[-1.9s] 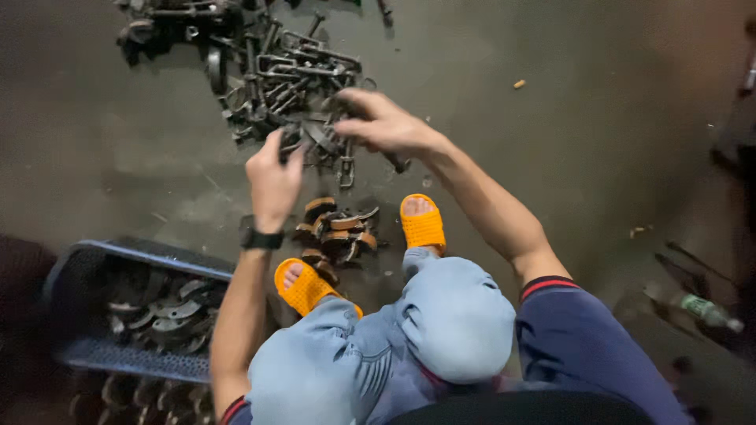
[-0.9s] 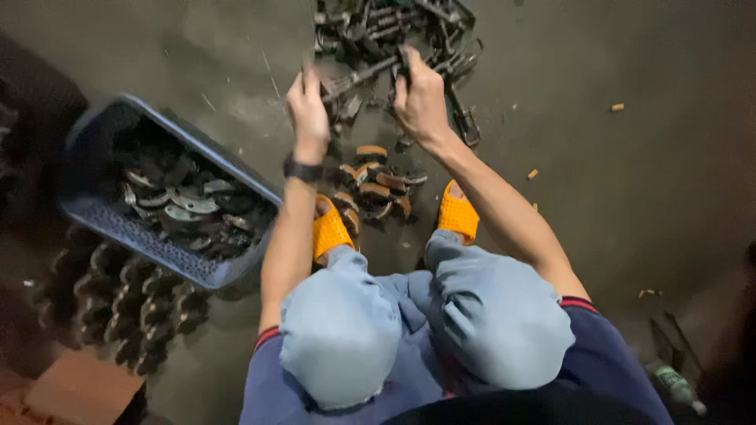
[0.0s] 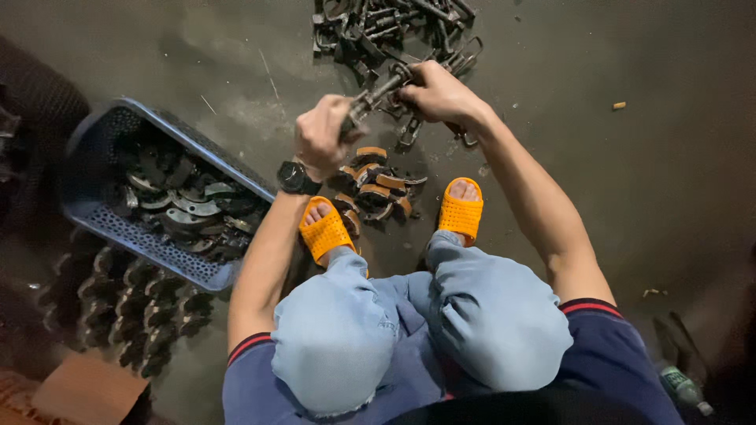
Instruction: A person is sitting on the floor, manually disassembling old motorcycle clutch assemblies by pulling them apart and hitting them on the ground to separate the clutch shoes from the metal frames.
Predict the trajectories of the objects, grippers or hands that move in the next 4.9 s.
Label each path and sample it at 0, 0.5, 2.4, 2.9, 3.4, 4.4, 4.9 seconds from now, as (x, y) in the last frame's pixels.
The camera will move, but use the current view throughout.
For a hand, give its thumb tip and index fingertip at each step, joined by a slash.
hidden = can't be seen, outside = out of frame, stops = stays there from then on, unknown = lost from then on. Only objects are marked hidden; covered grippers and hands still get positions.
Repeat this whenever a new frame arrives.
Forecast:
curved clutch shoe: (347, 125) (341, 122) (371, 153) (377, 173) (393, 180) stops
curved clutch shoe: hidden hidden hidden hidden hidden (343, 137) (324, 127)
left hand: (364, 131)/(352, 108) (327, 90)/(346, 111) (374, 174)/(376, 156) (388, 206)/(386, 196) (358, 97)/(352, 63) (359, 145)/(348, 121) (306, 96)/(327, 109)
right hand: (403, 96)/(402, 100) (420, 64)/(414, 43) unknown

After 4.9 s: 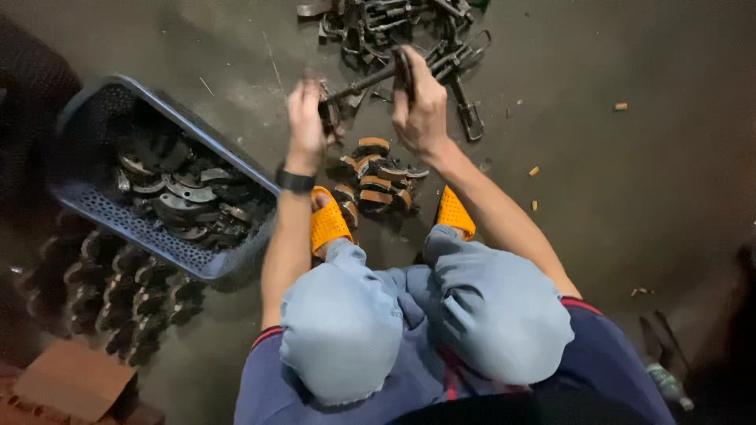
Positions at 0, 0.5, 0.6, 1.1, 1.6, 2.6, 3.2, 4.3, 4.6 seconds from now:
metal screw clamp frame: (364, 85) (384, 77) (382, 64) (485, 17) (420, 20) outside outside outside outside
curved clutch shoe: (328, 114) (350, 73) (348, 53) outside outside outside outside outside outside
short steel lever rod: (403, 68) (408, 77) (422, 70) (516, 22) (453, 35) (439, 32) hidden hidden hidden
left hand: (312, 81)/(332, 96) (367, 72)/(363, 83) (367, 52)/(366, 58) outside outside outside/(366, 4) outside/(380, 13) outside/(362, 16) outside/(363, 26)
right hand: (405, 85)/(403, 54) (420, 60)/(411, 61) (409, 88)/(402, 43) outside/(492, 22) (443, 29)/(438, 20) (429, 30)/(423, 27) (420, 19)/(431, 22) (451, 61)/(442, 66) outside/(437, 7)

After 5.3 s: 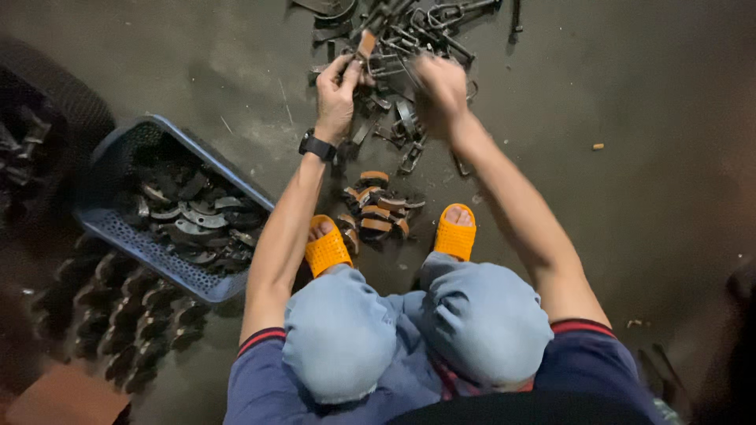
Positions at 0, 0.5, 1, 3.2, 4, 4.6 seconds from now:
metal screw clamp frame: (408, 65) (411, 23) (406, 52) hidden hidden hidden
curved clutch shoe: (365, 46) (366, 29) (363, 53) hidden hidden hidden
metal screw clamp frame: hidden hidden hidden (479, 39) (370, 119) (385, 133)
curved clutch shoe: hidden hidden hidden hidden (343, 152) (366, 164)
short steel lever rod: hidden hidden hidden (531, 32) (392, 101) (407, 117)
left hand: (359, 56)/(367, 62) (356, 44)/(360, 63) (353, 47)/(361, 64) (385, 98)/(388, 74) (361, 152)/(358, 135) (383, 172)/(369, 135)
right hand: (412, 63)/(418, 67) (422, 66)/(412, 73) (426, 75)/(415, 42) (508, 47)/(501, 55) (392, 120)/(386, 122) (408, 132)/(402, 136)

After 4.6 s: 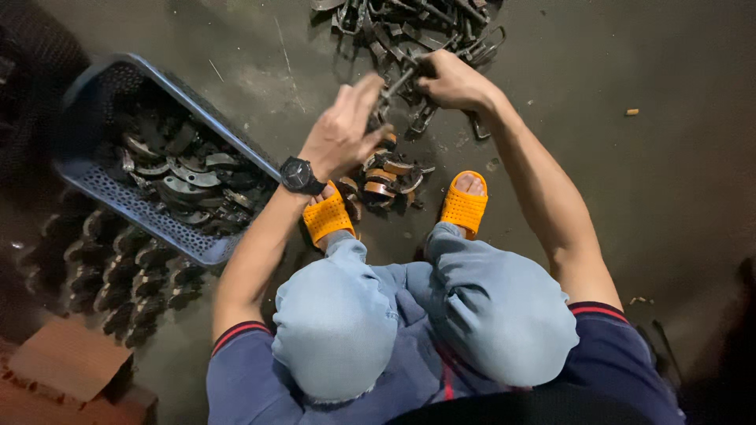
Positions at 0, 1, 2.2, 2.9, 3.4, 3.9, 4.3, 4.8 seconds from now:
metal screw clamp frame: (397, 85) (389, 115) outside hidden hidden hidden hidden hidden
curved clutch shoe: (373, 118) (355, 110) outside (396, 158) (395, 165) stops
metal screw clamp frame: hidden hidden hidden hidden (473, 17) (406, 75) (401, 83) (380, 90)
curved clutch shoe: hidden hidden hidden hidden (402, 66) (369, 114) (361, 109) (322, 99)
short steel lever rod: (423, 68) hidden hidden hidden (504, 66) (438, 57) (435, 72) (452, 76)
left hand: (392, 131)/(378, 85) (373, 118)/(363, 123) outside (393, 208)/(404, 169) (415, 81)/(394, 22) (383, 128)/(381, 103) (388, 120)/(371, 75) (341, 92)/(335, 106)
right hand: (423, 87)/(415, 90) (423, 117)/(405, 111) outside unknown

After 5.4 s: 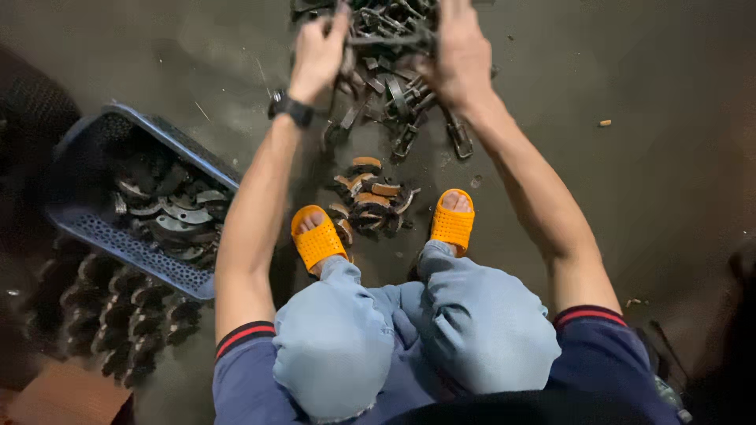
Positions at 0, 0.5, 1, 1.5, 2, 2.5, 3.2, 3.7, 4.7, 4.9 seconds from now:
metal screw clamp frame: (384, 41) (463, 2) outside (393, 61) (394, 32) (437, 43) hidden hidden hidden hidden
curved clutch shoe: (337, 24) outside (351, 2) (365, 17) (355, 28) (373, 110) hidden hidden hidden hidden
curved clutch shoe: hidden hidden hidden hidden hidden hidden hidden hidden (319, 126) (307, 114)
short steel lever rod: (446, 84) (469, 56) (423, 34) (443, 46) (461, 56) (478, 66) (442, 159) (443, 135) (385, 83) (392, 80)
left hand: (349, 5)/(352, 42) outside/(342, 5) (346, 1)/(339, 34) (359, 29)/(365, 29) (350, 45)/(360, 54) (359, 137)/(359, 128) unknown
right hand: (416, 63)/outside (464, 58)/(453, 52) (408, 26)/(409, 31) (406, 66)/(412, 67) (391, 46)/(414, 56) (458, 67)/(460, 66) (437, 161)/(431, 152) (436, 133)/(431, 133) (380, 96)/(373, 88) (391, 90)/(387, 60)

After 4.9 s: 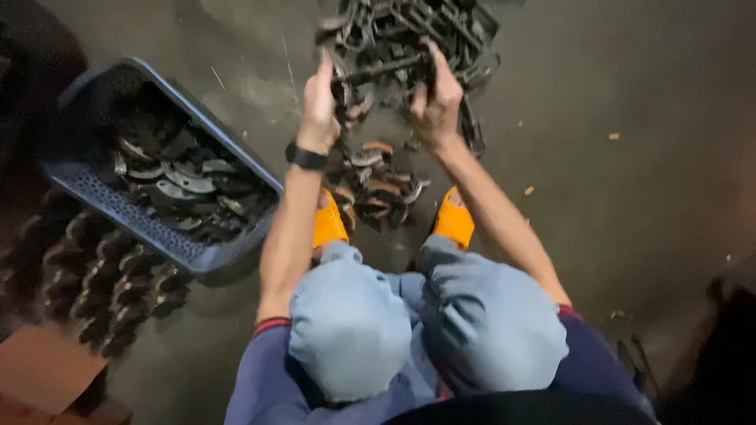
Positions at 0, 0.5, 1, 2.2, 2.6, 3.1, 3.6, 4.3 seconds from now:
metal screw clamp frame: (378, 70) (402, 92) (487, 9) outside (443, 6) (431, 11) (427, 6) (413, 28)
curved clutch shoe: (339, 92) (370, 86) (352, 4) outside (401, 8) (390, 8) (379, 5) (366, 5)
short steel lever rod: (428, 68) (422, 86) hidden hidden hidden hidden hidden hidden
left hand: (325, 60)/(344, 90) (394, 89)/(369, 102) (386, 6)/(358, 19) (394, 1)/(388, 25) (395, 13)/(396, 28) (385, 15)/(391, 23) (373, 26)/(381, 34) (367, 15)/(382, 6)
right hand: (425, 78)/(426, 47) (429, 102)/(422, 89) (501, 1)/(478, 42) (448, 6)/(454, 15) (438, 19)/(437, 19) (440, 42)/(449, 58) (433, 49)/(431, 60) (424, 64)/(443, 80)

